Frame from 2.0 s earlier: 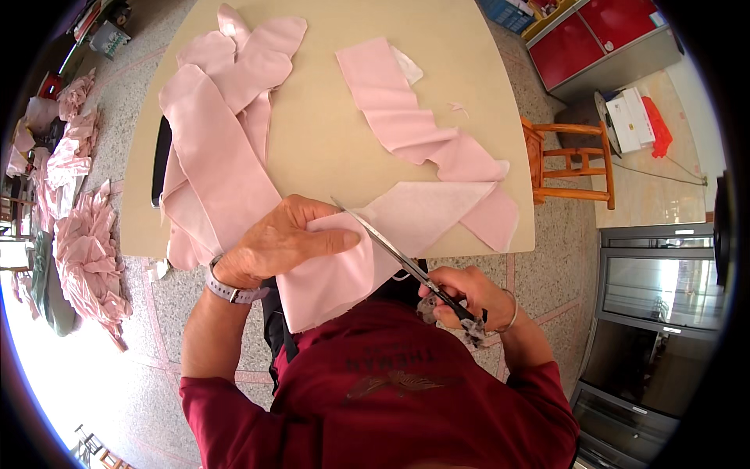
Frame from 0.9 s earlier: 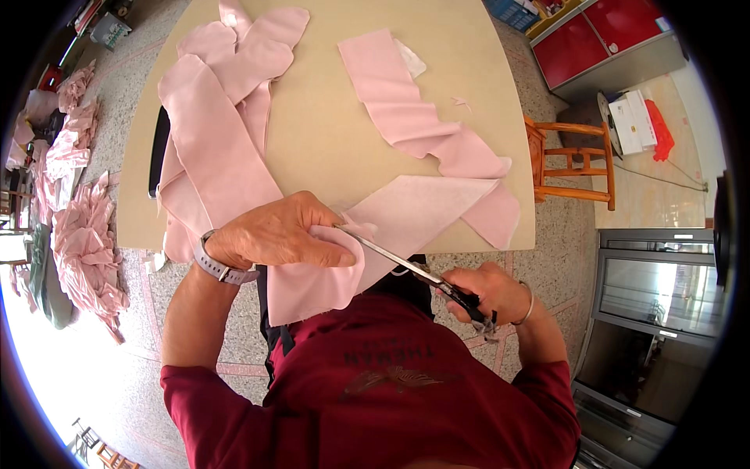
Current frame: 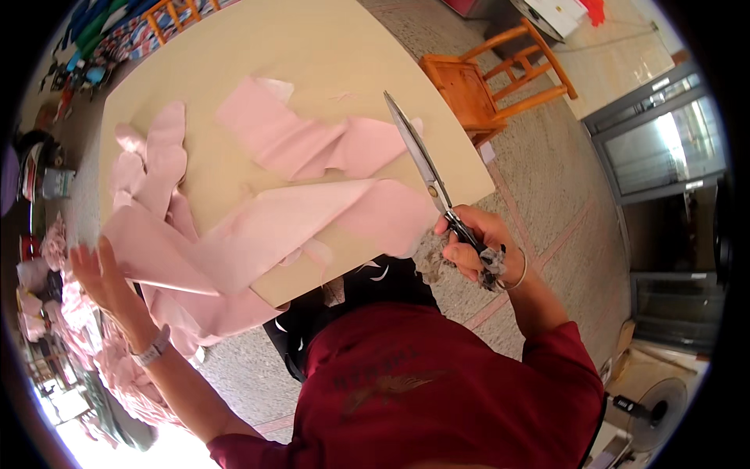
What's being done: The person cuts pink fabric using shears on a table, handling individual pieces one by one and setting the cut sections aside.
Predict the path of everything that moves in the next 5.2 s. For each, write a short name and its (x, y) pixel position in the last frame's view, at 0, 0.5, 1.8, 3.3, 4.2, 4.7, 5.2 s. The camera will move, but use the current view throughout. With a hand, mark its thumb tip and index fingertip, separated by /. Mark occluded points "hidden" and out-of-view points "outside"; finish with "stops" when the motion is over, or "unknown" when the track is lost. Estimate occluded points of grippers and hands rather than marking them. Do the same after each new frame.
large metal shears with black handles: (438, 196) (440, 219) (350, 164) (341, 269) (341, 268) (345, 271) (348, 275)
long pink fabric strip: (270, 229) (293, 209) (278, 231) (236, 263) stops
left hand: (92, 244)/(81, 241) (350, 205)/(358, 178) (286, 237)/(293, 207) (242, 223)/(240, 209) (244, 226)/(244, 213) (242, 228)/(246, 217) (244, 235)/(240, 221)
right hand: (447, 252)/(444, 236) (445, 267)/(445, 250) (358, 218)/(360, 181) (361, 336)/(350, 295) (362, 323)/(352, 296) (371, 321)/(359, 299) (377, 320)/(365, 300)

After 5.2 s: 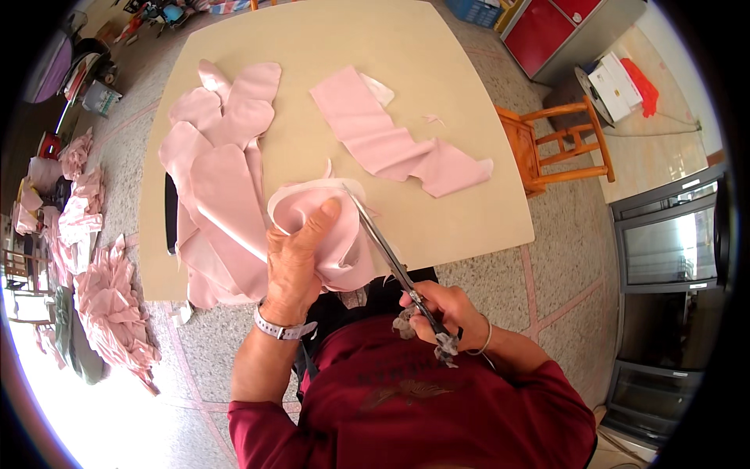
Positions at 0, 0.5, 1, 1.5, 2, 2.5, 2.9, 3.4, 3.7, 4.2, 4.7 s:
long pink fabric strip: (305, 231) (305, 235) (307, 235) (318, 242) (326, 249) (323, 248) (321, 256) (323, 265) (321, 267) (316, 269) (313, 274)
left hand: (332, 204)/(327, 190) (328, 211)/(324, 196) (328, 214)/(328, 205) (340, 218)/(343, 214) (359, 226)/(359, 224) (333, 210)/(343, 214) (335, 225)/(341, 229) (349, 232)/(356, 237) (347, 234)/(352, 240) (339, 230)/(345, 249) (337, 237)/(341, 249)
right hand: (414, 324)/(409, 302) (420, 322)/(414, 304) (424, 322)/(419, 305) (422, 331)/(416, 305) (422, 322)/(418, 299) (422, 321)/(420, 303) (425, 338)/(418, 308) (419, 330)/(415, 299) (425, 324)/(419, 304) (431, 325)/(422, 308) (434, 326)/(424, 310)

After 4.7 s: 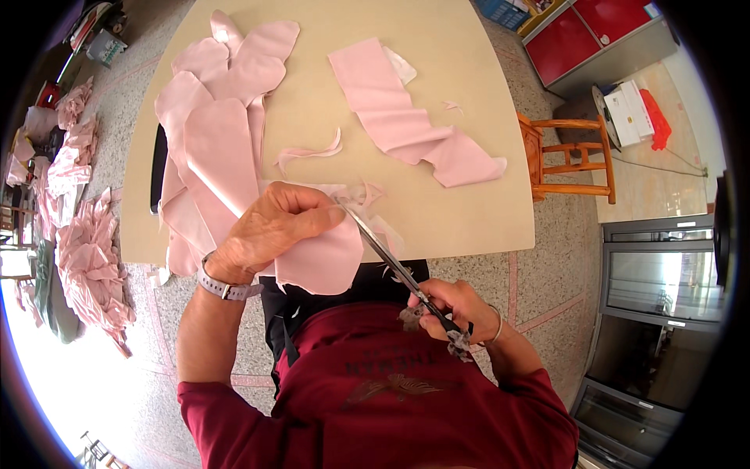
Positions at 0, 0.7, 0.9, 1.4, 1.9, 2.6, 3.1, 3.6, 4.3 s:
large metal shears with black handles: (403, 274) (407, 281) (409, 282) (415, 283) (415, 283) (409, 281) (459, 210) (498, 167) (454, 184)
long pink fabric strip: (307, 251) (297, 259) (296, 261) (296, 262) (299, 262) (307, 265) (331, 251) (357, 224) (326, 215)
left hand: (338, 214)/(340, 227) (333, 234)/(324, 243) (330, 238)/(321, 246) (325, 241)/(328, 248) (332, 242)/(324, 249) (349, 251)/(337, 256) (381, 239)/(375, 243) (343, 206)/(349, 209) (365, 348)/(368, 334)
right hand: (425, 320)/(417, 303) (433, 323)/(426, 306) (439, 322)/(431, 305) (444, 318)/(437, 305) (442, 319)/(435, 304) (432, 324)/(428, 303) (439, 275)/(444, 250) (468, 221)/(474, 197) (420, 239)/(424, 218)

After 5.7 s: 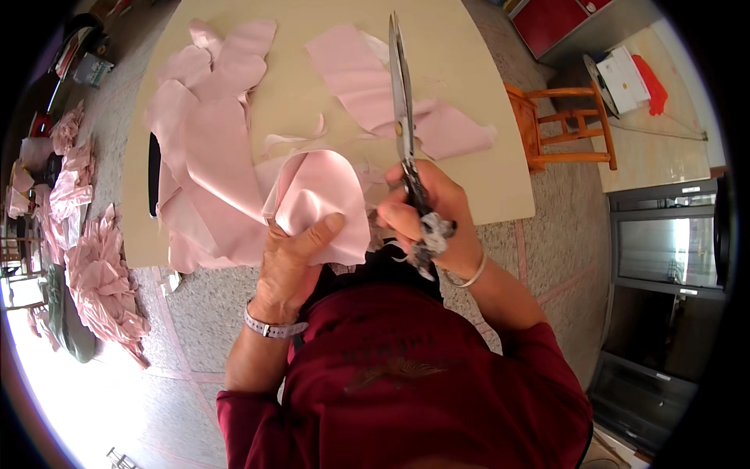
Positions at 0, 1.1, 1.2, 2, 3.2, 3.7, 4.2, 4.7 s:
large metal shears with black handles: (407, 147) (404, 256) (404, 256) (408, 256) (480, 139) (471, 121) (464, 153) (478, 153)
long pink fabric strip: (293, 211) (273, 203) (273, 202) (275, 203) (220, 98) stops
wrinkled pink fabric strip: (384, 108) (384, 108) (384, 108) (384, 108) (384, 108) (384, 108) (390, 140) (368, 133)
small pink fabric scraps: (373, 185) (373, 185) (373, 185) (373, 185) (373, 185) (363, 180) (406, 248) (406, 248)
left hand: (341, 219)/(321, 170) (304, 198)/(299, 169) (305, 199)/(298, 168) (305, 197)/(302, 172) (229, 159)/(240, 152) (371, 259)/(378, 212) (402, 194)/(403, 187) (377, 177)/(373, 153)
right hand: (385, 214)/(393, 184) (434, 303)/(423, 283) (433, 303)/(423, 283) (433, 295)/(426, 279) (483, 187)/(497, 162) (472, 161)/(484, 144) (462, 208)/(461, 187) (466, 203)/(462, 189)

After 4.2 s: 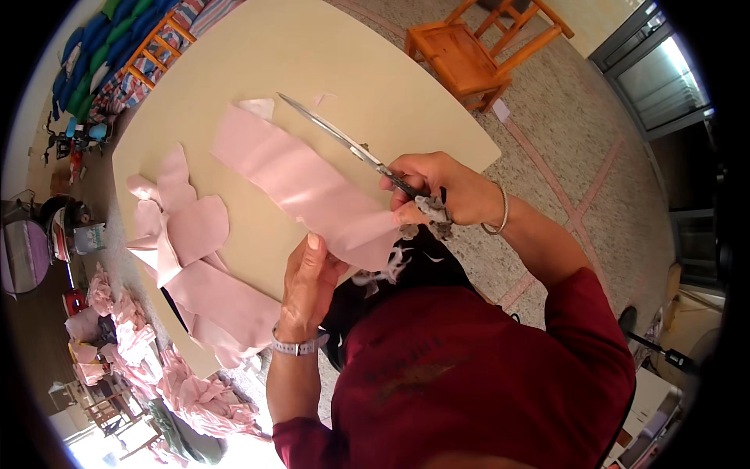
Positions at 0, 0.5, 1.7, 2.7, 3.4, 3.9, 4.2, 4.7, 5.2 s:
large metal shears with black handles: (369, 159) (380, 150) (333, 206) (348, 233) (351, 234) (352, 238) (356, 241) (352, 237) (352, 235)
wrinkled pink fabric strip: (311, 188) (296, 189) (298, 206) (264, 173) (264, 173) (263, 174) (265, 175) (271, 179) (274, 181)
left hand: (333, 240)/(342, 222) (307, 238)/(299, 214) (330, 248)/(326, 217) (248, 215)/(252, 195) (257, 214)/(265, 193) (254, 215)/(262, 194) (255, 219)/(261, 197) (275, 223)/(270, 205) (284, 228)/(277, 209)
right hand: (397, 215)/(390, 191) (393, 212)/(392, 191) (369, 257)/(353, 225) (373, 301)/(359, 262) (372, 290)/(361, 264) (375, 288)/(364, 267) (380, 292)/(369, 272) stops

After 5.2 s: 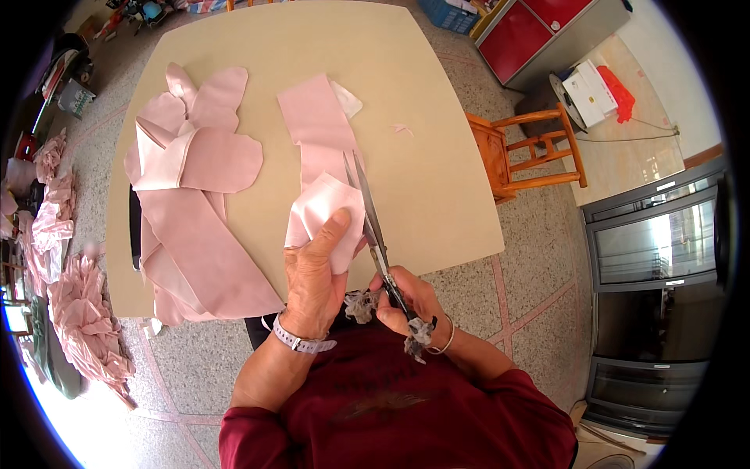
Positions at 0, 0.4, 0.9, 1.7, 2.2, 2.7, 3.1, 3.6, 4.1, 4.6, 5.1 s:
large metal shears with black handles: (379, 253) (378, 260) (378, 266) (379, 271) (388, 283) (388, 285) (387, 285) (393, 287) (402, 212) (367, 228) (387, 181)
wrinkled pink fabric strip: (329, 166) (330, 166) (330, 166) (330, 166) (319, 181) (317, 183) (318, 182) (316, 180) (330, 189) (350, 189) (347, 211)
left hand: (341, 213)/(329, 192) (335, 214)/(324, 191) (329, 216)/(321, 190) (316, 213)/(308, 187) (306, 236)/(300, 203) (307, 243)/(303, 209) (305, 244)/(303, 209) (301, 236)/(298, 206) (349, 241)/(354, 220) (378, 258)/(365, 235) (360, 238)/(358, 221)
right hand: (379, 315)/(377, 289) (383, 317)/(378, 294) (387, 321)/(380, 298) (394, 323)/(389, 302) (409, 334)/(400, 315) (412, 330)/(402, 312) (410, 328)/(402, 313) (413, 335)/(407, 311) (384, 258)/(388, 222) (396, 275)/(385, 232) (383, 240)/(386, 204)

